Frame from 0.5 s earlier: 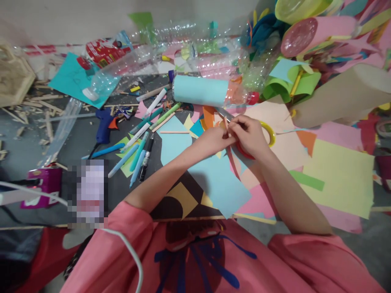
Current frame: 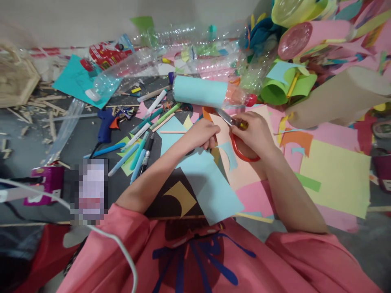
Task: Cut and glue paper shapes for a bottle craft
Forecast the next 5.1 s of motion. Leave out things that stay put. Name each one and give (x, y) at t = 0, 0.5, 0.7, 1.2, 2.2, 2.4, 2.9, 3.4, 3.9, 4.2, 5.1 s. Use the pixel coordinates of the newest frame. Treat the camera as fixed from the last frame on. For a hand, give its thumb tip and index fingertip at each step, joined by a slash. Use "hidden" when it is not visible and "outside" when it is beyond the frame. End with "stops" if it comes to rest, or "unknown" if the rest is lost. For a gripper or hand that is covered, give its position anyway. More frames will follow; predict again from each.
scissors with red and yellow handles: (237, 129) (242, 128) (242, 127) (247, 129) stops
peach paper sheet: (247, 150) (189, 142) (174, 148) (177, 154) (181, 184) (186, 180) (192, 179) (194, 174) (197, 176) (195, 180) (194, 178)
small light blue paper scrap: (229, 155) (211, 146) (190, 158) (183, 182) (232, 118) (231, 133) stops
large light blue cut paper sheet: (205, 177) (206, 189) (206, 189) (206, 189) (206, 189) (206, 189) hidden hidden hidden hidden hidden
left hand: (216, 132)/(215, 143) (158, 125)/(155, 135) (142, 133)/(143, 137) (153, 128)/(153, 132) (200, 153)/(203, 155) (204, 148)/(207, 148) (192, 146)/(198, 137) (175, 142)/(182, 144) (178, 143)/(185, 144) (180, 144)/(185, 145) (191, 164)/(194, 144)
right hand: (233, 126)/(229, 124) (239, 124)/(236, 121) (239, 121)/(236, 118) (183, 184)/(177, 179) (235, 119)/(233, 131) (236, 118)/(231, 128) (216, 144)/(208, 146) (221, 144)/(212, 141) (223, 145)/(215, 139) (206, 154)/(199, 145) (203, 160)/(197, 155)

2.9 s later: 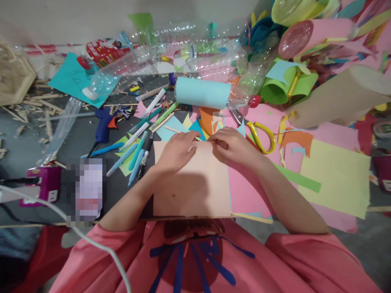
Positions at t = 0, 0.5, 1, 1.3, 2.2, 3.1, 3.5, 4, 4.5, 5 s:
peach paper sheet: (192, 179) (194, 175) (196, 176) (195, 180) (194, 179) (199, 176) stops
left hand: (192, 146)/(198, 137) (175, 142)/(182, 143) (178, 143)/(184, 144) (179, 144)/(185, 145) (190, 164)/(194, 144) (200, 168)/(195, 145) (197, 168)/(194, 146) (200, 171)/(195, 147) unknown
right hand: (216, 144)/(208, 145) (221, 144)/(212, 141) (223, 145)/(215, 139) (206, 154)/(198, 145) (202, 160)/(197, 155) (205, 164)/(198, 147) (202, 169)/(197, 153) stops

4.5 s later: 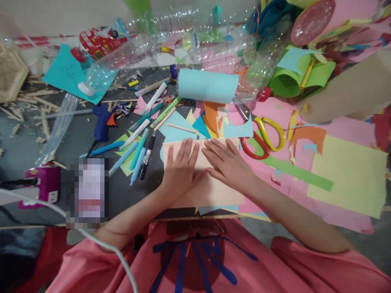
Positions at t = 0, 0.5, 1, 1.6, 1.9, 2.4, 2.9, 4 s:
peach paper sheet: (203, 173) (203, 174) (203, 174) (204, 173) (204, 173) (204, 172) (204, 172) (219, 157)
right hand: (206, 167)/(200, 150) (207, 165)/(202, 151) (205, 156)/(195, 142) (233, 148)/(228, 143) (235, 148)/(231, 142) (234, 150)/(230, 141) (234, 151)/(235, 141) (255, 117)/(248, 118)

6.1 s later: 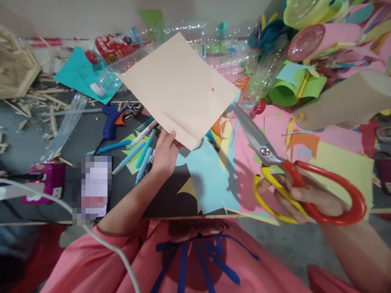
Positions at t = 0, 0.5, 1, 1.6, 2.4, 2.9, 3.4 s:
scissors with red and yellow handles: (278, 165) hidden hidden (240, 176) (238, 176) (244, 185) (241, 183)
peach paper sheet: (178, 90) (179, 81) (192, 82) (195, 83) (194, 82) (197, 94) hidden
left hand: (176, 129)/(175, 125) (179, 130)/(177, 124) (187, 135)/(183, 130) (189, 135)/(184, 130) (190, 138)/(184, 131) (185, 132)/(182, 140) unknown

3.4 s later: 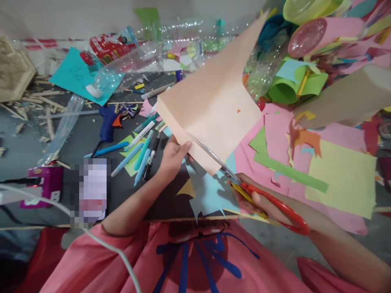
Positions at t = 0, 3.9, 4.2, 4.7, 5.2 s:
scissors with red and yellow handles: (241, 185) hidden (230, 184) (235, 186) (234, 185)

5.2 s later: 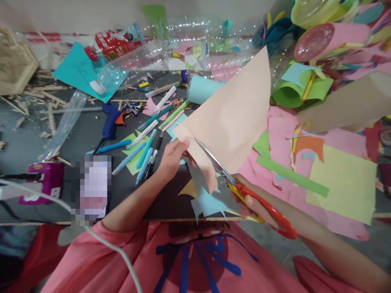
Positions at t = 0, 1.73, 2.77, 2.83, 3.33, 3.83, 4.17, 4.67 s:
scissors with red and yellow handles: (237, 186) (226, 180) (225, 179) (225, 179) (240, 191) (259, 163) (254, 168) hidden
peach paper sheet: (229, 120) (228, 130) (231, 131) (231, 131) (231, 131) (231, 131) (234, 138) (232, 144)
peach paper strip: hidden hidden (205, 172) (205, 172) (189, 160) (195, 159) (210, 173) (209, 165)
left hand: (194, 141)/(189, 153) (194, 141)/(192, 151) (194, 141)/(186, 155) (195, 141)/(186, 154) (168, 130)/(172, 143) (172, 129)/(174, 143) (195, 142)/(201, 146) (192, 138)/(197, 143)
right hand: (241, 198)/(232, 197) (228, 188)/(218, 187) unknown

